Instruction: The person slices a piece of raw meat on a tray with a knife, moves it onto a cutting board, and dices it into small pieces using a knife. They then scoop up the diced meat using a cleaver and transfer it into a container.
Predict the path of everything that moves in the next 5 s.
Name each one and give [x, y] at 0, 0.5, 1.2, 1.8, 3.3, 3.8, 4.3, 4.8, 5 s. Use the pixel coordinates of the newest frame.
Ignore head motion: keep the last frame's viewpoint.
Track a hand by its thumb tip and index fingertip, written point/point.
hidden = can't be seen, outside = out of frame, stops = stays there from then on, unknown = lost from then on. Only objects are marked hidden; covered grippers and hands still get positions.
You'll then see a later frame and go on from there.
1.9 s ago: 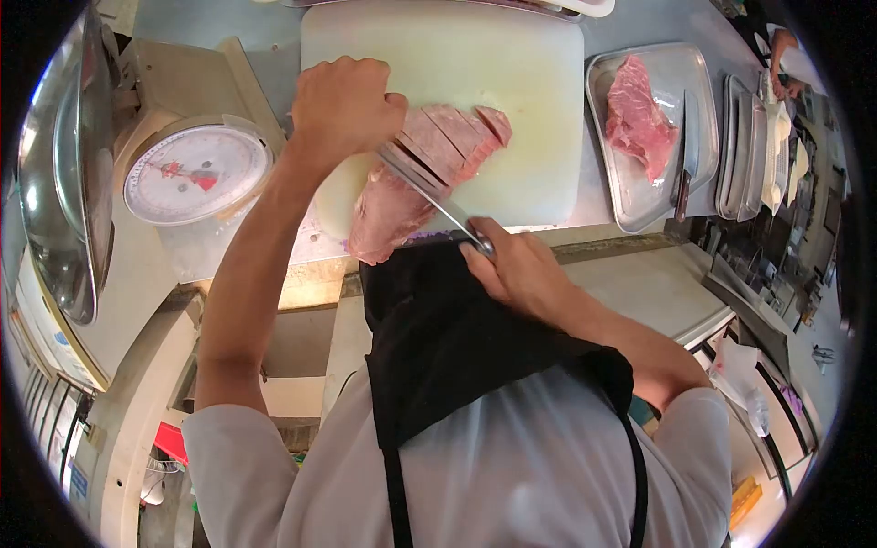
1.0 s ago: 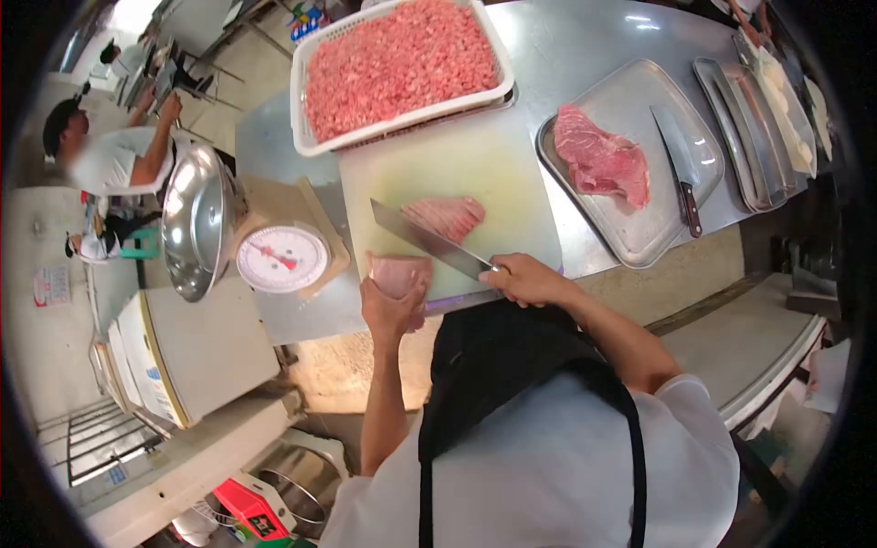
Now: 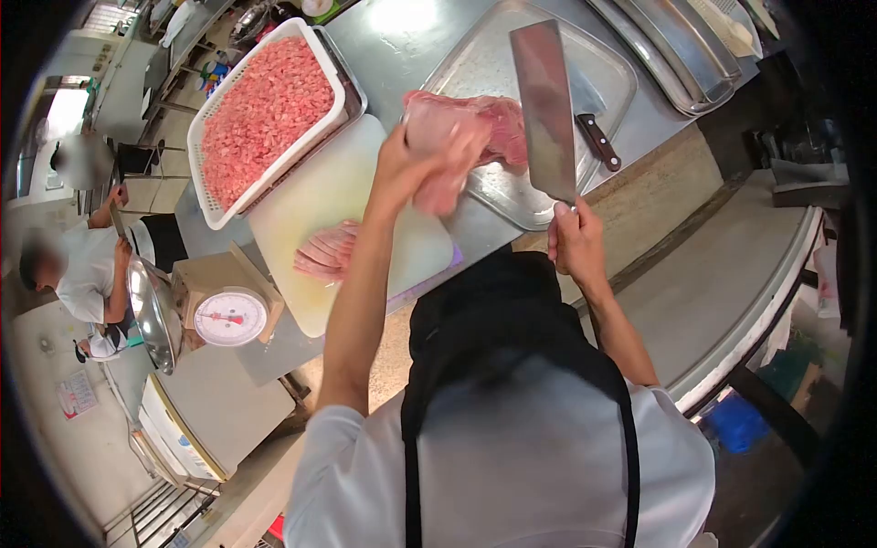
steel cleaver with wooden handle: [547, 123] [513, 157] [349, 210] [357, 198] [359, 210] [372, 204] [371, 207] [375, 236] [364, 229]
pale pink chunk of raw meat: [445, 148] [452, 93] [465, 82] stops
thick raw meat slices: [319, 256] [319, 256] [320, 260] [293, 229] [282, 222] stops
small cut pieces of raw meat: [347, 240] [347, 240] [345, 239] [333, 242] [349, 234] [327, 241] [320, 267] stops
left hand: [450, 158]/[421, 116] [440, 125]/[421, 100] [332, 269]/[294, 258] [304, 235]/[279, 215] [343, 240]/[320, 226] [324, 248]/[318, 220] [366, 237]/[369, 221] [361, 230]/[360, 225] [363, 230]/[360, 226]
right hand: [556, 202]/[544, 198] [528, 249]/[520, 238] [388, 247]/[406, 246] [383, 244]/[396, 242] [397, 258]/[407, 238] [406, 257]/[419, 247] [410, 256]/[425, 256] [420, 286]/[431, 270] [408, 275]/[426, 269]

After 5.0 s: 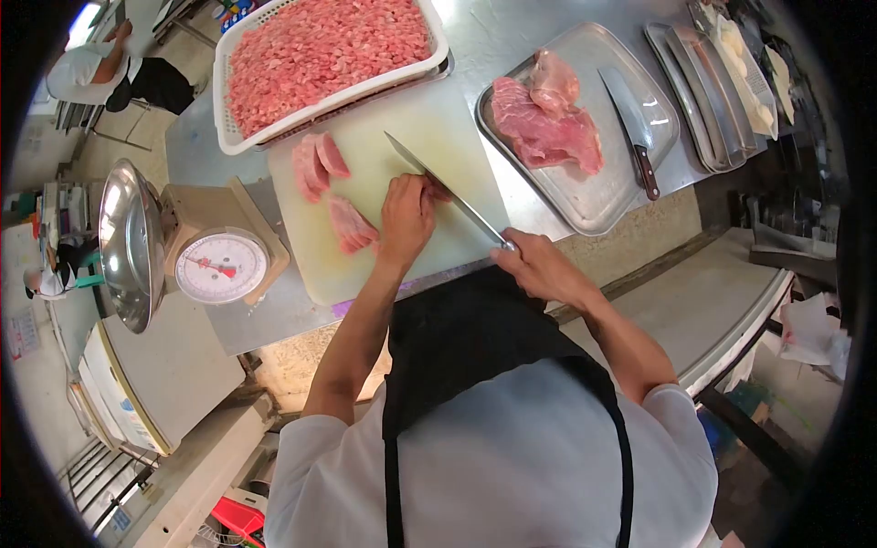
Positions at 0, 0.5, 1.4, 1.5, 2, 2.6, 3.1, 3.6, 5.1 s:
steel cleaver with wooden handle: [447, 192] [425, 162] [449, 193] [446, 195] [441, 196] [432, 207] [428, 210] [424, 209] [389, 180]
small cut pieces of raw meat: [352, 225] [352, 225] [365, 231] [388, 215] [404, 203] [419, 205] [409, 202] [411, 198] [416, 188]
left hand: [428, 193]/[428, 188] [431, 193]/[429, 193] [369, 206]/[338, 185] [395, 198]/[369, 183] [400, 197]/[381, 185] [407, 219]/[397, 192] [394, 199]/[393, 186] [395, 200]/[394, 180] [395, 206]/[390, 200]
right hand: [494, 250]/[501, 248] [465, 215]/[476, 225] [492, 248]/[493, 245] [487, 252]/[489, 243] [481, 257]/[486, 247] [470, 271]/[479, 248] [465, 284]/[476, 283] [466, 277]/[481, 274] [417, 235]/[428, 220]

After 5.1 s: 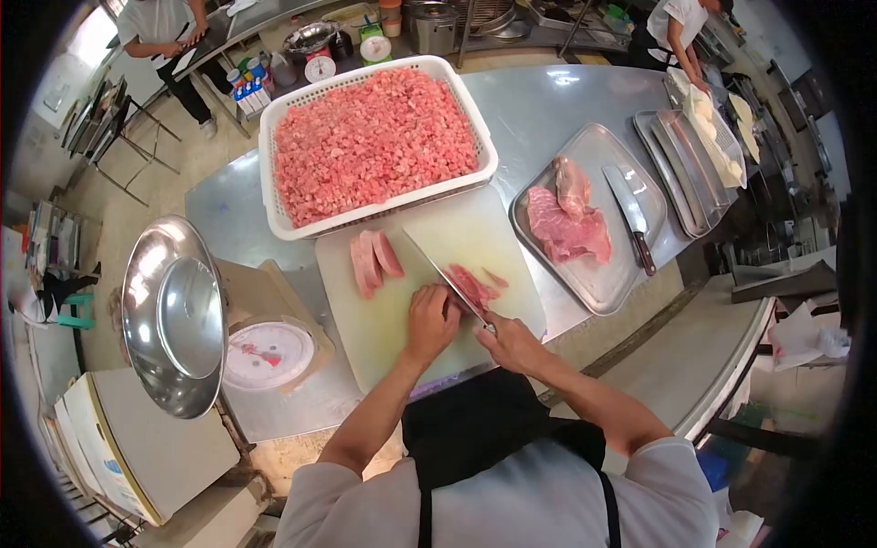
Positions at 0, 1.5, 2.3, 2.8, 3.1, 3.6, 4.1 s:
steel cleaver with wooden handle: [448, 281] [461, 274] [476, 275] [520, 262] [471, 281] [475, 280] [499, 267]
small cut pieces of raw meat: [470, 288] [461, 301] [449, 280] [468, 293] [453, 280] [449, 283] [464, 297]
left hand: [453, 304]/[448, 298] [450, 295]/[447, 293] [459, 280]/[449, 262] [475, 294]/[464, 264] [463, 293]/[448, 268] [453, 301]/[430, 272] [472, 329]/[441, 295]
right hand: [478, 329]/[482, 316] [503, 328]/[507, 340] [474, 347]/[472, 341] [535, 323]/[534, 315] [471, 363]/[476, 341] [455, 357]/[454, 353] [530, 328]/[528, 309]

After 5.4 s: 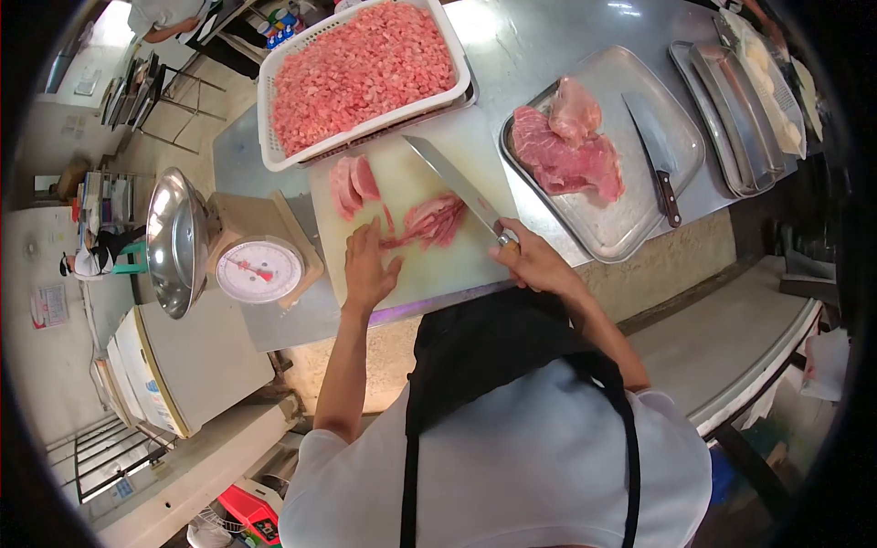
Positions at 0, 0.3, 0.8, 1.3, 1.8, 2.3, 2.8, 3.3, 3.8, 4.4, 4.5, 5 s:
steel cleaver with wooden handle: [458, 185] [455, 183] [459, 183] [461, 184] [461, 185] [461, 207] [450, 196] [447, 200] [437, 205] [429, 194] [431, 201] [429, 205]
small cut pieces of raw meat: [432, 221] [431, 221] [433, 219] [440, 213] [449, 216] stops
left hand: [389, 252]/[383, 221] [388, 237]/[387, 209] [385, 214]/[379, 210] [437, 213]/[418, 184] [456, 238]/[433, 194] [459, 206]/[444, 196] [443, 208]/[440, 197] [433, 205]/[429, 193] [430, 204]/[429, 193] [426, 212]/[426, 198] stops
right hand: [491, 250]/[498, 233] [489, 249]/[498, 230] [492, 249]/[499, 233] [498, 245]/[503, 226] [494, 243]/[506, 230] [494, 258]/[503, 238] [472, 239]/[480, 238] [470, 254]/[486, 265] [461, 263]/[482, 278] [450, 240]/[467, 238] [453, 249]/[472, 251] [456, 264]/[473, 259]

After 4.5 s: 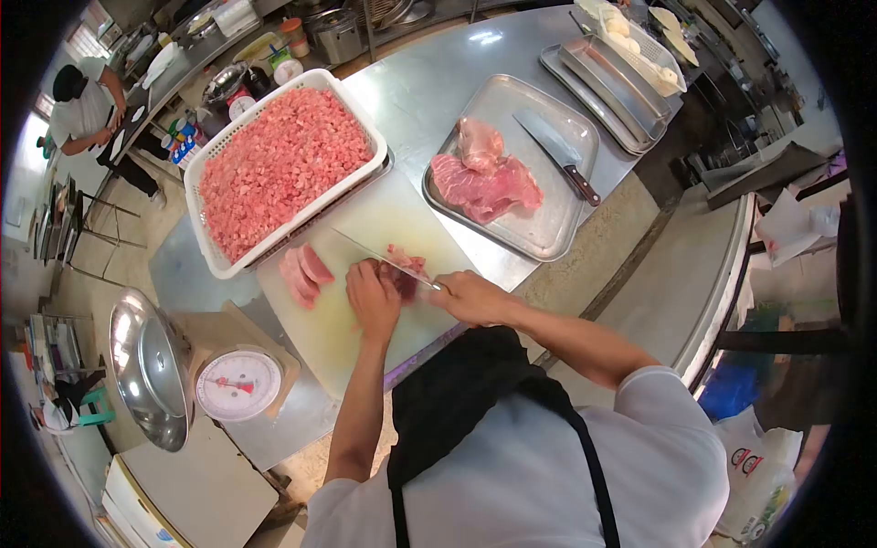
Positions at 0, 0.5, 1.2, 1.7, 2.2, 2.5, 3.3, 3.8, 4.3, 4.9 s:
steel cleaver with wooden handle: [389, 262] [390, 265] [386, 265] [387, 252] [391, 253] [395, 262] [380, 269] [378, 272] [380, 273] [358, 272]
left hand: [382, 275]/[377, 264] [378, 276]/[374, 268] [375, 272]/[373, 267] [410, 295]/[372, 270] [415, 300]/[375, 269] [414, 298]/[383, 265] [375, 283]/[372, 273] [374, 285]/[371, 279] [376, 289]/[373, 281] [376, 292]/[370, 286]
right hand: [425, 296]/[439, 294] [435, 306]/[444, 300] [415, 293]/[418, 286] [428, 283]/[439, 295] [432, 284]/[445, 296] [439, 292]/[439, 294] [419, 300]/[428, 296] [428, 310]/[443, 315] [425, 316]/[439, 319] [397, 309]/[417, 314]

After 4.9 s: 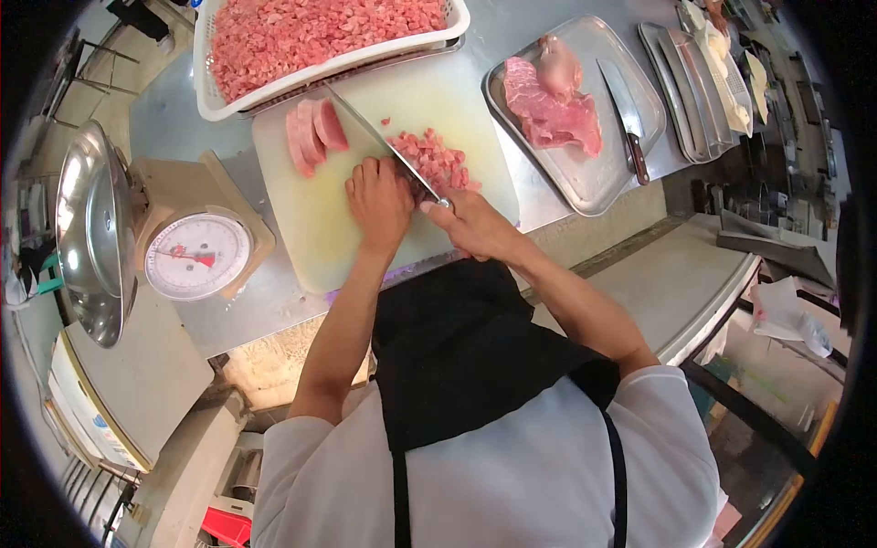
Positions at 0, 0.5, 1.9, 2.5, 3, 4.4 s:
steel cleaver with wooden handle: [389, 147] [417, 170] [395, 164] [386, 151] [384, 159] [418, 163]
left hand: [397, 178]/[392, 168] [400, 181]/[397, 170] [364, 203]/[366, 196] [390, 205]/[390, 192] [381, 207]/[384, 200] [393, 190]/[395, 174]
right hand: [426, 205]/[443, 219] [465, 236]/[473, 252] [431, 230]/[442, 243] [421, 212]/[434, 232] [421, 224]/[432, 245] [463, 222]/[471, 234]

